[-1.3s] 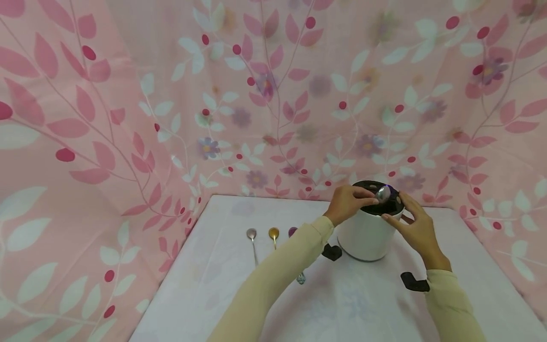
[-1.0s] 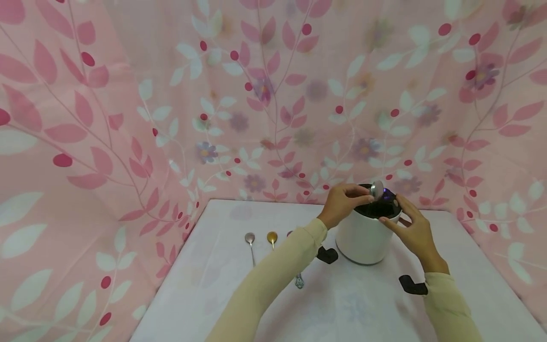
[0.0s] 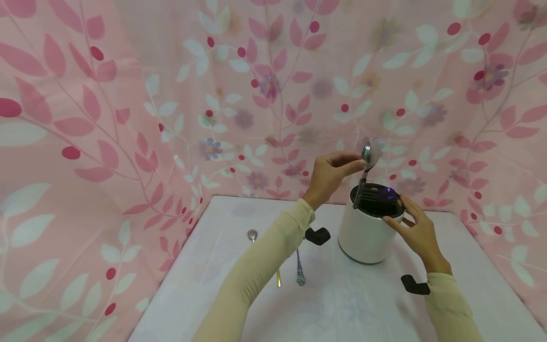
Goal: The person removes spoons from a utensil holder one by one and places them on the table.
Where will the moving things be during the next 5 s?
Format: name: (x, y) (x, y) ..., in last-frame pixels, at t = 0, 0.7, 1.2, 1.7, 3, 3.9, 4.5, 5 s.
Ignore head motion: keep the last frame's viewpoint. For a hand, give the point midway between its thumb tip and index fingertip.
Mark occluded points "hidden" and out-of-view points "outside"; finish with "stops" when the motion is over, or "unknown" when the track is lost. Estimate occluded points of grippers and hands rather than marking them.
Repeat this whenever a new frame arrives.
silver spoon with black handle: (363, 175) (303, 175) (269, 187) (247, 210) (234, 247) (230, 251) stops
left hand: (362, 161) (298, 152) (257, 162) (231, 184) (221, 223) (220, 230) stops

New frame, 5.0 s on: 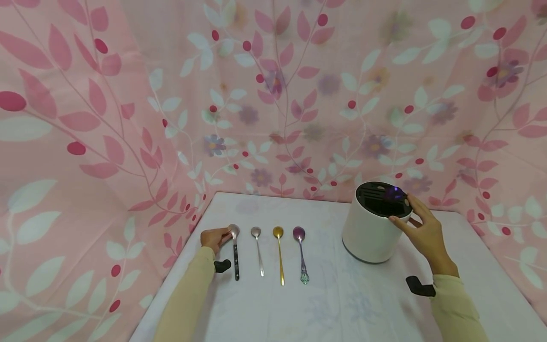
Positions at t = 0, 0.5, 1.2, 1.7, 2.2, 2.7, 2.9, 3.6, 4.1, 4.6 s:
silver spoon with black handle: (235, 252) (247, 254) stops
dark purple spoon: (396, 194) (396, 194) (396, 194) (396, 194) (396, 194) (396, 194) (399, 199) (394, 207) hidden hidden
left hand: (225, 230) (221, 233) (257, 191) (315, 180) (363, 181) (390, 193) (392, 195) (397, 216) (384, 206) (385, 208)

